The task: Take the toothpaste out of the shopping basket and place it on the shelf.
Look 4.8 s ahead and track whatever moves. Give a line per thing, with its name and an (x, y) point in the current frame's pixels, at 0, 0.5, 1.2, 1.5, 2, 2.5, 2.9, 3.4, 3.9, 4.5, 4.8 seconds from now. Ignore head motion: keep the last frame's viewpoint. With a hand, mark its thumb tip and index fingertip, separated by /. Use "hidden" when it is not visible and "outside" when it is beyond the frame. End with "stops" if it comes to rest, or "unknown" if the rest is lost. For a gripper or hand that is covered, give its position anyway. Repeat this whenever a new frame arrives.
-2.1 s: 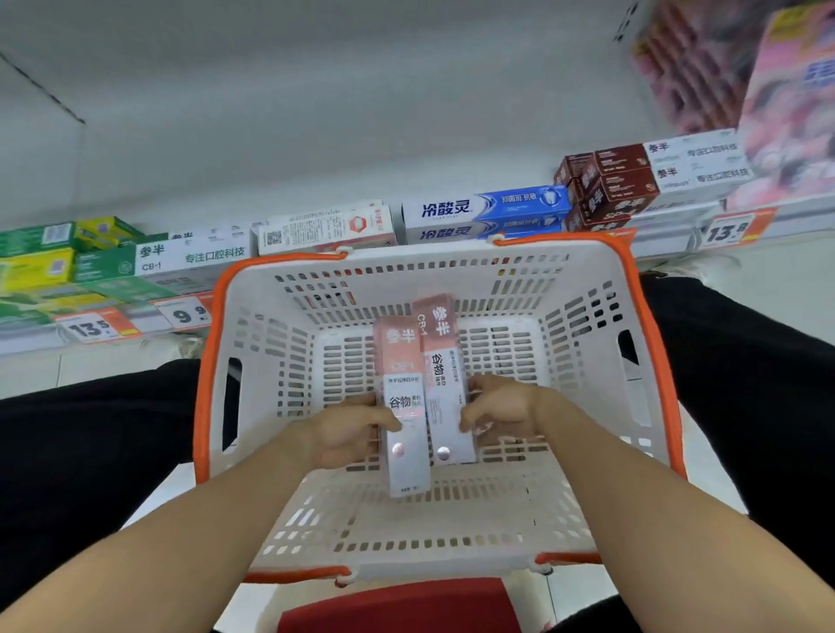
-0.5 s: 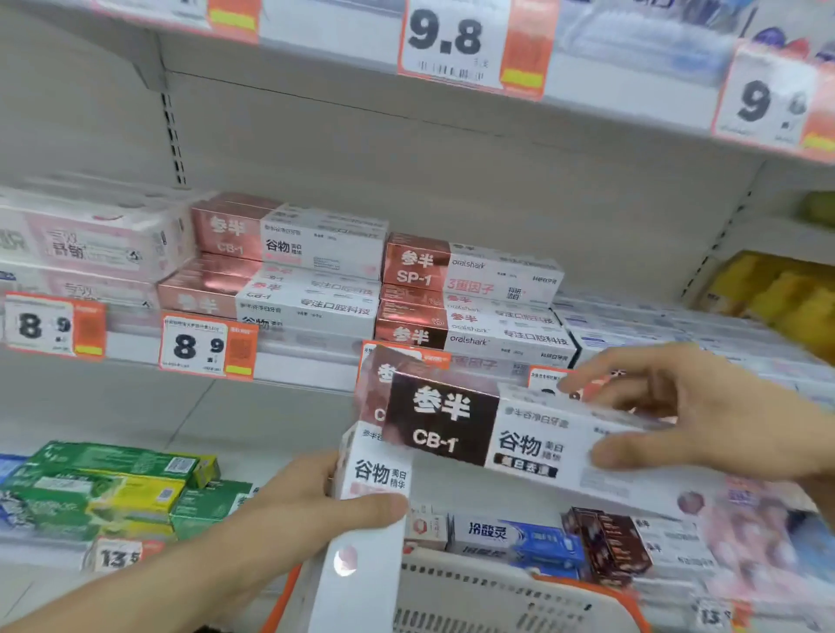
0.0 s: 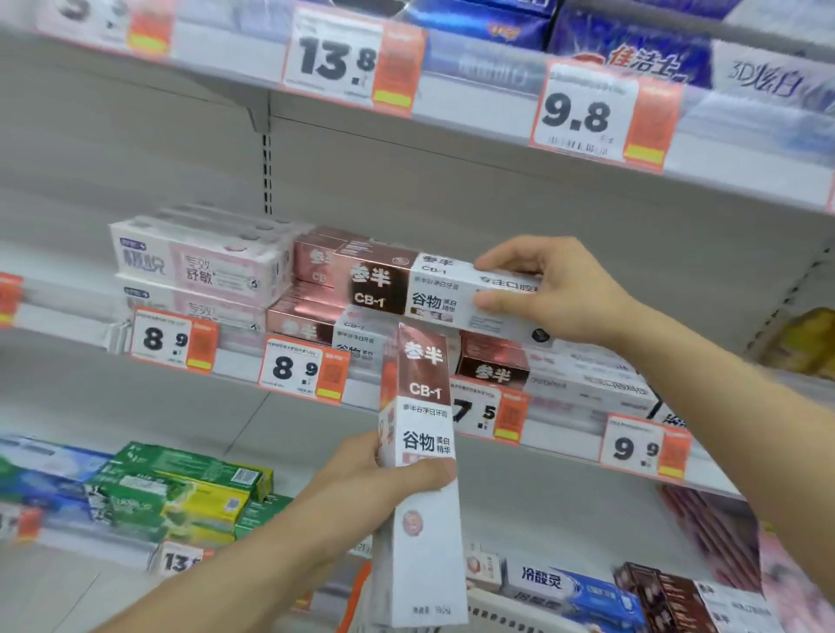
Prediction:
rose-gold and white CB-1 toothpaste box: (444, 294) (375, 285) (368, 272) stops
rose-gold and white CB-1 toothpaste box: (423, 472) (392, 472) (429, 430) (458, 402) (436, 361) (400, 367) (406, 352) (378, 300) (371, 303) (363, 300) (363, 300)
left hand: (450, 464)/(447, 456) (413, 459)/(411, 454) (464, 430)/(445, 406) (477, 404)/(445, 385) (437, 352)/(409, 325) (403, 325)/(404, 334) (389, 307)/(372, 291) (296, 317)/(244, 246) (287, 317)/(283, 230) (255, 319)/(268, 201) (261, 316)/(281, 219)
right hand: (475, 299)/(476, 269) (395, 292)/(399, 270) (448, 508)/(443, 413) (488, 473)/(495, 386) (480, 407)/(480, 342) (439, 437)/(439, 373) (440, 407)/(425, 356) (406, 309)/(411, 281) (409, 344)/(405, 287) (371, 344)/(386, 232) (358, 343)/(370, 244)

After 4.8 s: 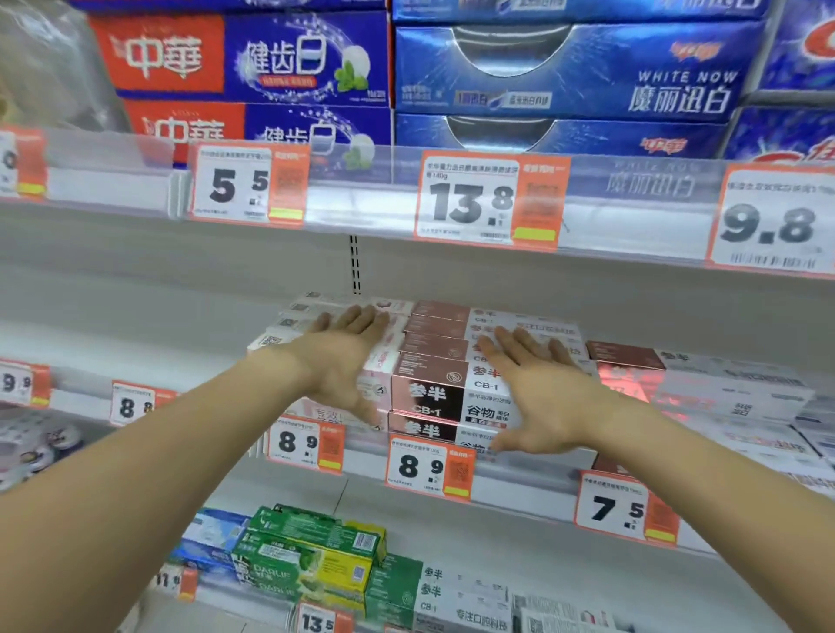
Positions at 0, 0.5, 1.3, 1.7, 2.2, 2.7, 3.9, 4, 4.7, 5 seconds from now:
red and white SP-1 toothpaste box: (698, 381) (698, 381) (698, 381) (698, 381) (698, 381) (698, 381) (698, 381) (698, 381) (730, 437) (736, 441)
left hand: (384, 417)/(386, 309) (391, 411)/(387, 305) (391, 317)/(392, 296) (390, 318)/(391, 297) (390, 317)/(386, 298) (576, 603)/(571, 615) (715, 507)/(689, 475) (685, 452)/(639, 385) (617, 454)/(597, 373) (612, 450)/(601, 379)
right hand: (484, 442)/(481, 329) (480, 442)/(476, 328) (458, 430)/(460, 330) (460, 428)/(458, 340) (459, 427)/(458, 337) outside (792, 488)/(787, 484) (765, 400)/(747, 372) (732, 453)/(705, 391) (733, 457)/(705, 396)

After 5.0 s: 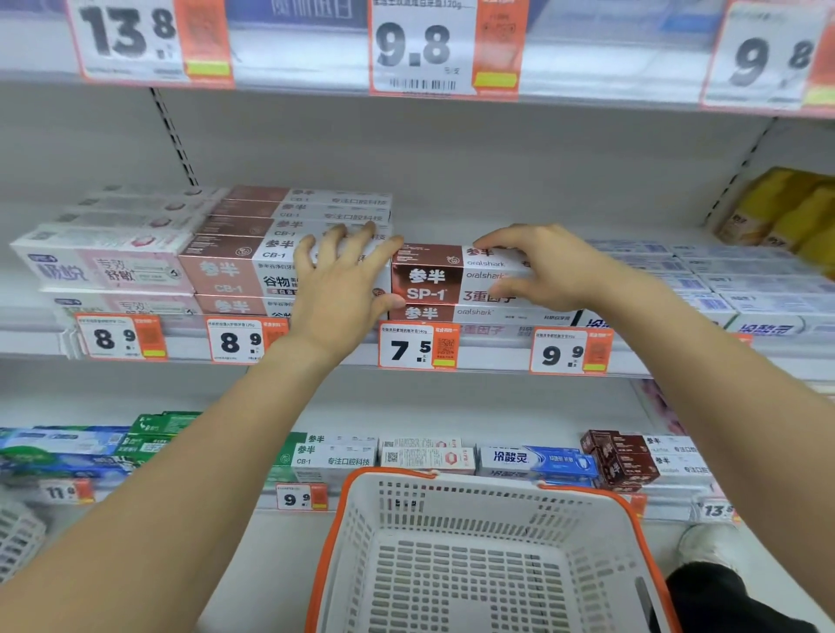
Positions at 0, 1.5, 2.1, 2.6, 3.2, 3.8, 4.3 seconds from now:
red and white SP-1 toothpaste box: (483, 274) (419, 305) hidden hidden hidden hidden hidden
left hand: (402, 299)/(392, 239) (226, 400)/(229, 372) outside outside outside outside outside
right hand: (488, 289)/(476, 243) (294, 403)/(291, 383) outside outside outside outside outside

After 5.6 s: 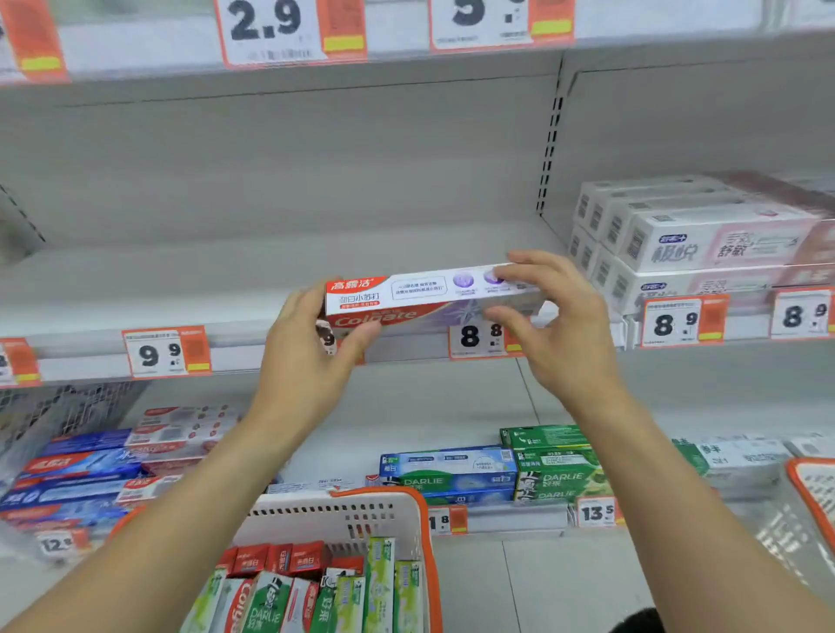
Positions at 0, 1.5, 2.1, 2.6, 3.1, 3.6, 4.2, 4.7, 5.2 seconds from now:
purple and white Colgate toothpaste box: (433, 298) (524, 291) stops
green Darlie toothpaste box: (266, 606) (266, 606) (266, 606) outside outside outside outside outside (240, 607)
green Darlie toothpaste box: (325, 606) (325, 606) (325, 606) (325, 606) (325, 606) outside (349, 572) (348, 595) (329, 549)
left hand: (374, 323)/(358, 286) (431, 329)/(430, 307) outside outside (245, 620)/(236, 613) (260, 587)/(265, 592) (297, 605)/(304, 584) (325, 629)/(333, 605) (313, 563)/(319, 535)
right hand: (491, 310)/(497, 279) (516, 316)/(516, 290) (248, 595)/(256, 556) outside/(266, 570) outside/(331, 576) outside/(322, 596) (358, 534)/(358, 500) (373, 521)/(355, 491) (315, 542)/(318, 498)

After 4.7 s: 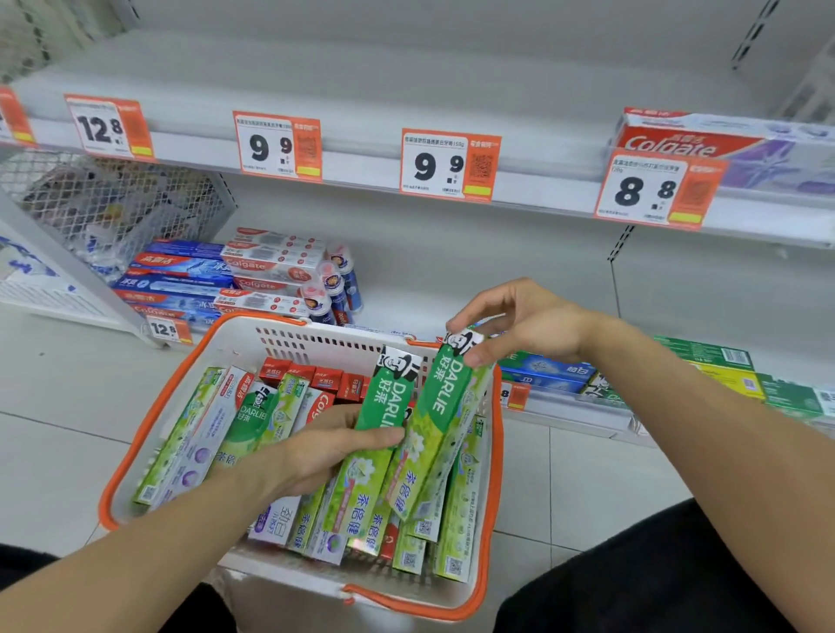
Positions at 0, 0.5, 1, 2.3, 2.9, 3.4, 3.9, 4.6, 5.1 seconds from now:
green Darlie toothpaste box: (369, 444) (371, 389) (393, 312) (403, 98) (555, 47) (523, 87) (521, 78) outside outside
green Darlie toothpaste box: (433, 420) (418, 379) (446, 296) (517, 126) stops
left hand: (408, 441)/(410, 427) (408, 384)/(409, 365) (435, 301)/(427, 284) (415, 169)/(386, 66) (452, 77)/outside (455, 81)/(446, 65) (456, 92)/(439, 63) outside outside
right hand: (468, 363)/(453, 333) (411, 367)/(410, 333) (463, 351)/(448, 304) (538, 92)/(529, 44) (598, 50)/outside (579, 90)/(568, 86) (563, 84)/(587, 63) (508, 6)/outside outside/(528, 16)

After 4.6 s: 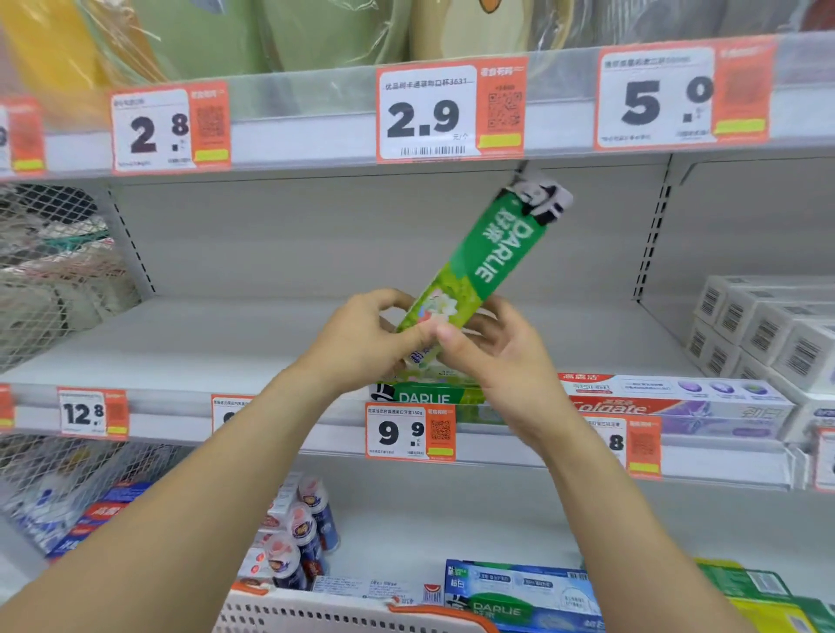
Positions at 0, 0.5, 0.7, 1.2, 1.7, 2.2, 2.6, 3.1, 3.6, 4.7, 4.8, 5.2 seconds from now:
green Darlie toothpaste box: (480, 268) (463, 310) (472, 302) (456, 356) (465, 358) stops
left hand: (452, 320)/(425, 311) (428, 287)/(368, 244) (401, 267)/(340, 241) (407, 358)/(397, 367) (406, 350)/(381, 359) (423, 388)/(400, 346) (416, 390)/(395, 342) outside outside outside outside outside
right hand: (439, 333)/(455, 299) (473, 318)/(456, 331) (499, 323)/(503, 286) (491, 358)/(484, 338) (518, 387)/(521, 355) (523, 408)/(523, 367) (516, 400)/(513, 354) outside outside outside outside (379, 608)/(373, 581)

